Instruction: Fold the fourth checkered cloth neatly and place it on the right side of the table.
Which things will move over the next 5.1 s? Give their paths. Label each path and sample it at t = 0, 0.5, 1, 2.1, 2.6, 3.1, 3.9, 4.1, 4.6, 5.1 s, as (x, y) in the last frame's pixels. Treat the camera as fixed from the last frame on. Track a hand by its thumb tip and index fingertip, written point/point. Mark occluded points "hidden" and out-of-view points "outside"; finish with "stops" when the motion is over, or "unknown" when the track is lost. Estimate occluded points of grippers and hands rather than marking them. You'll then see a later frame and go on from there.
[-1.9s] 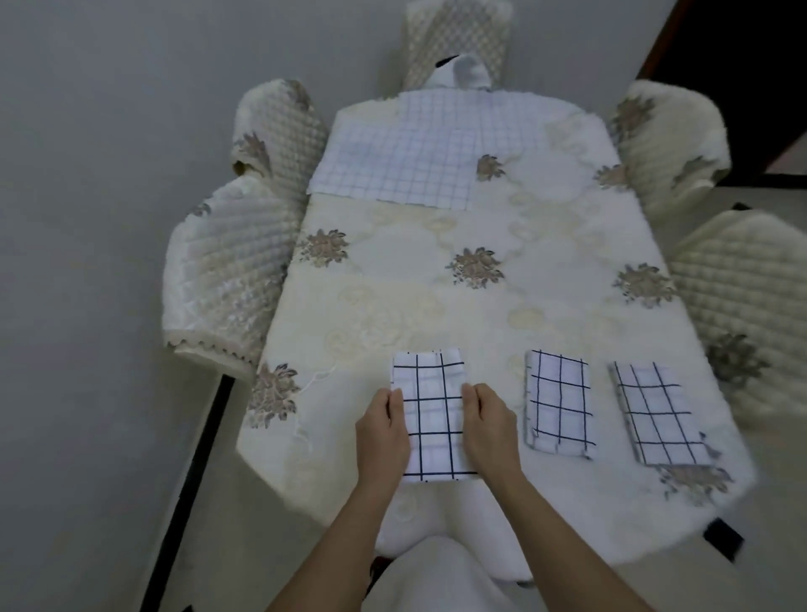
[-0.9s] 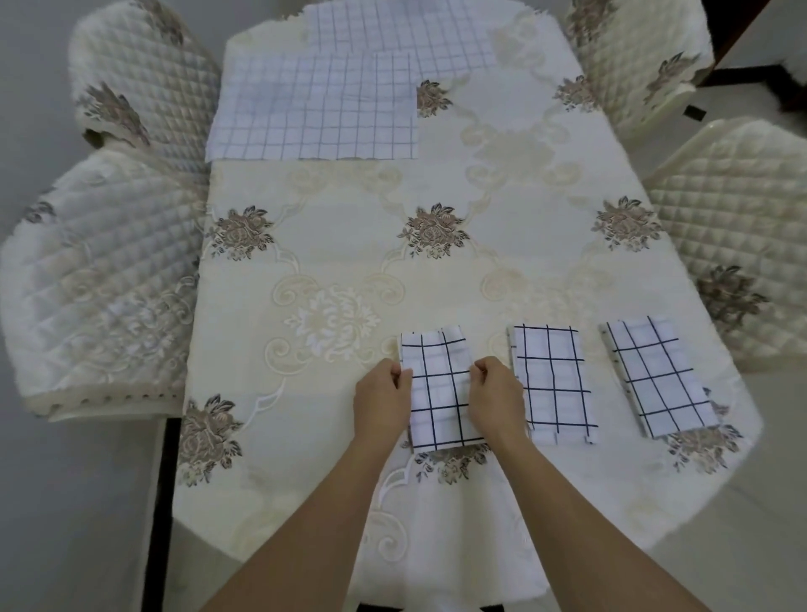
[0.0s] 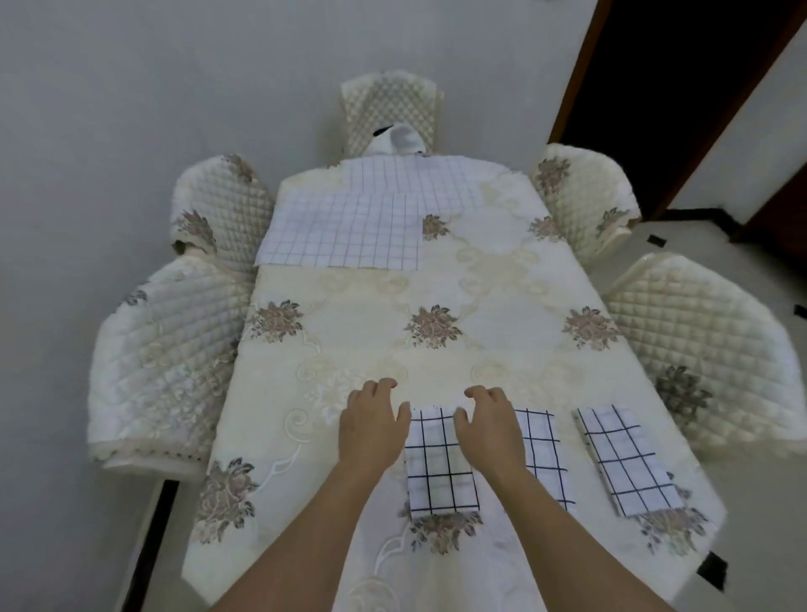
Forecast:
left hand: (403, 400)/(392, 382) (436, 359)/(417, 319) (387, 430)/(357, 395) outside outside outside (91, 207)/(94, 198) (129, 189)/(132, 180) (214, 140)/(225, 140) (277, 164)/(294, 159)
right hand: (461, 406)/(467, 391) (468, 356)/(476, 327) (422, 426)/(428, 391) (11, 576)/(23, 535) outside outside/(2, 322) (146, 219)/(161, 207) (169, 200)/(185, 202) (234, 162)/(251, 164) (291, 188)/(307, 189)

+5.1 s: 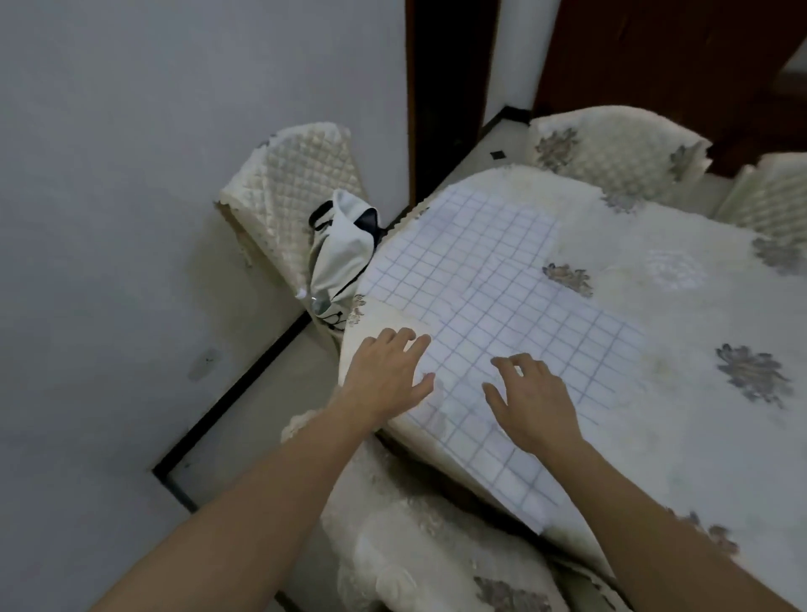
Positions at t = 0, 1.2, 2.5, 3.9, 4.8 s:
white checkered cloth: (520, 379) (520, 379) (500, 392) (502, 376) (502, 382)
left hand: (429, 377)/(420, 345) (427, 439)/(445, 411) (449, 348)/(454, 349) (442, 400)/(458, 372) (453, 395)/(460, 363)
right hand: (489, 388)/(498, 368) (490, 477)/(494, 446) (561, 404)/(562, 416) (543, 435)/(545, 401) (535, 421)/(562, 397)

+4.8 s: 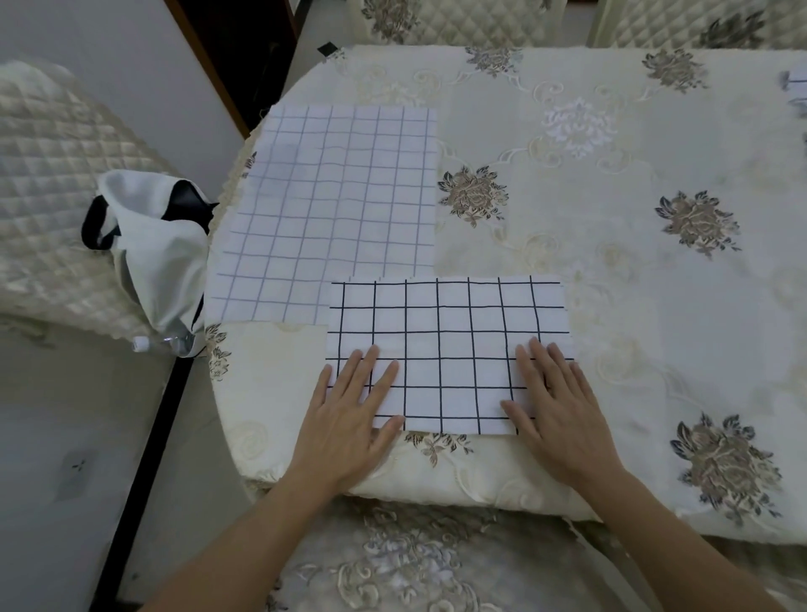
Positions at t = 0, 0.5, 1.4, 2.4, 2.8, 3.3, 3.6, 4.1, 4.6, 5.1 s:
white checkered cloth: (448, 355) (462, 350) (462, 350) (462, 350) (462, 350) (462, 350) (462, 350) (462, 350) (462, 350) (475, 360)
left hand: (398, 415)/(389, 364) (402, 400)/(394, 349) (454, 491)/(451, 423) (425, 336)/(417, 290) (451, 369)/(442, 319) (384, 362)/(361, 313) (378, 352)/(364, 320) (496, 350)/(520, 344) (556, 372)/(600, 378) (577, 376)/(606, 379)
right hand: (510, 400)/(526, 350) (518, 408)/(546, 358) (487, 387)/(510, 333) (493, 329)/(520, 289) (471, 339)/(504, 303) (533, 376)/(573, 338) (533, 374)/(571, 334) (591, 429)/(618, 420) (577, 392)/(610, 413) (609, 396)/(615, 406)

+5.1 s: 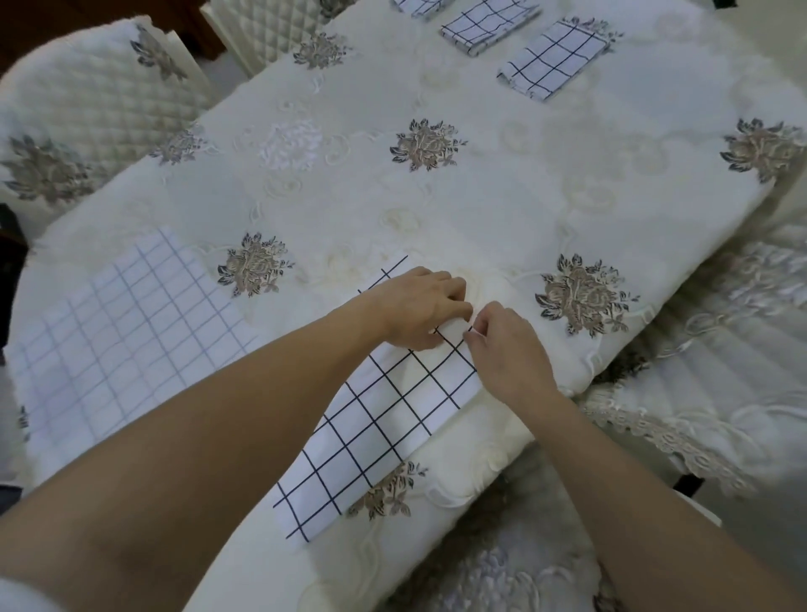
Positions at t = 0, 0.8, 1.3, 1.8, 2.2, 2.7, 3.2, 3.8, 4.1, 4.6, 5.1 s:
white checkered cloth: (368, 394) (344, 434) (325, 412) (318, 433) (320, 427) (329, 432) (326, 431) (325, 442) stops
left hand: (441, 335)/(462, 317) (358, 363)/(381, 348) (395, 476)/(417, 449) (269, 464)/(270, 425) (232, 465)/(232, 417) (247, 466)/(265, 426) (256, 461)/(264, 434) (344, 398)/(364, 358) (347, 400)/(365, 352) (347, 402)/(361, 351) (347, 396)/(357, 342)
right hand: (470, 331)/(479, 334) (435, 347)/(432, 336) (410, 387)/(416, 363) (323, 497)/(336, 457) (308, 518)/(323, 487) (305, 524)/(319, 500) (302, 530)/(307, 514) (299, 537)/(309, 512) (292, 469)/(311, 441) (305, 390)/(362, 364) (364, 456)/(427, 429)

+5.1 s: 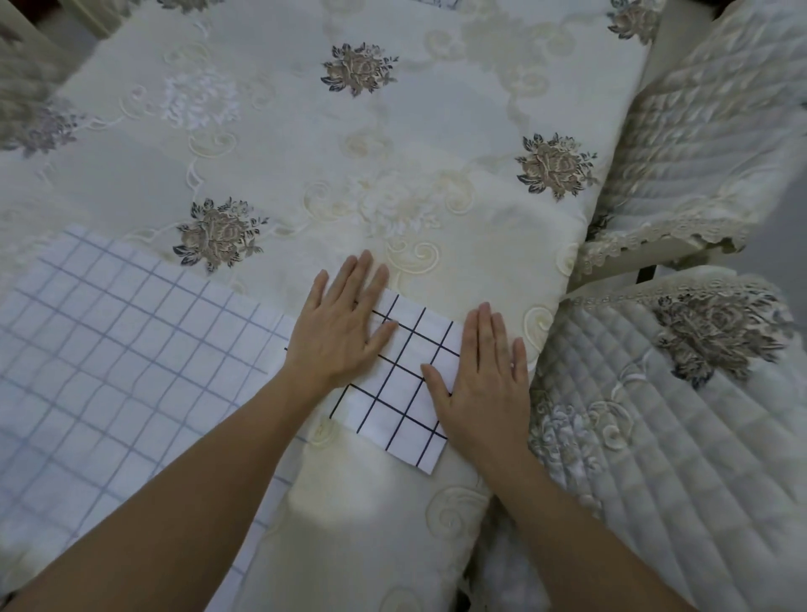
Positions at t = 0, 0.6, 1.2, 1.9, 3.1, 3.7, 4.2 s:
white checkered cloth: (391, 368) (391, 368) (391, 368) (391, 368) (383, 364) (364, 354) (377, 365)
left hand: (389, 319)/(376, 266) (393, 351)/(391, 299) (366, 335)/(354, 281) (290, 367)/(264, 348) (310, 352)/(283, 339) (298, 328)/(285, 337) (315, 373)/(314, 370)
right hand: (432, 363)/(480, 315) (429, 369)/(467, 323) (426, 381)/(472, 330) (432, 312)/(417, 281) (339, 319)/(332, 298) (325, 299)/(314, 294) (354, 313)/(349, 317)

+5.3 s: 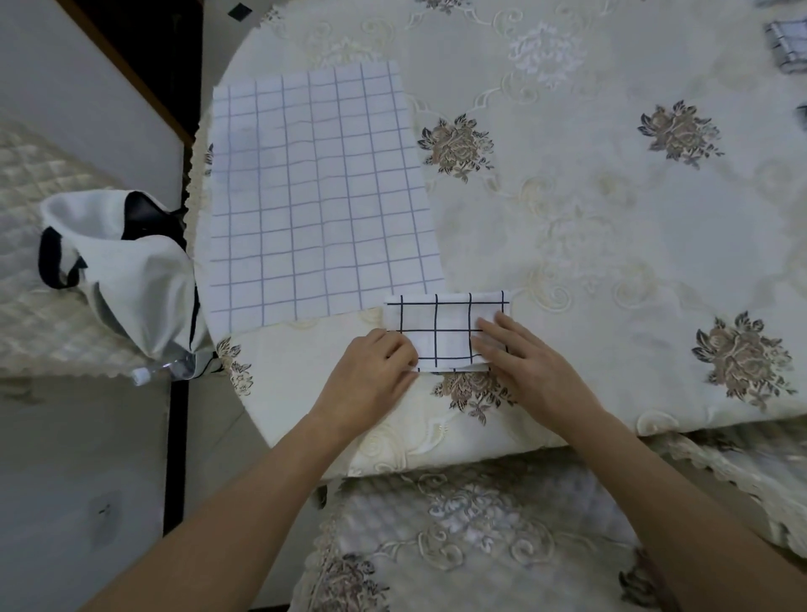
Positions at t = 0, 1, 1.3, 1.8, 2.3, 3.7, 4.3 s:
left hand: (411, 373)/(407, 366) (452, 342)/(436, 287) (440, 334)/(439, 287) (446, 335)/(428, 282) (452, 360)/(443, 309) (419, 383)/(420, 355) (402, 358)/(395, 329)
right hand: (497, 367)/(477, 340) (480, 365)/(475, 341) (391, 313)/(405, 273) (455, 328)/(476, 286) (469, 335)/(494, 284) (447, 299)/(449, 285) (458, 321)/(472, 313)

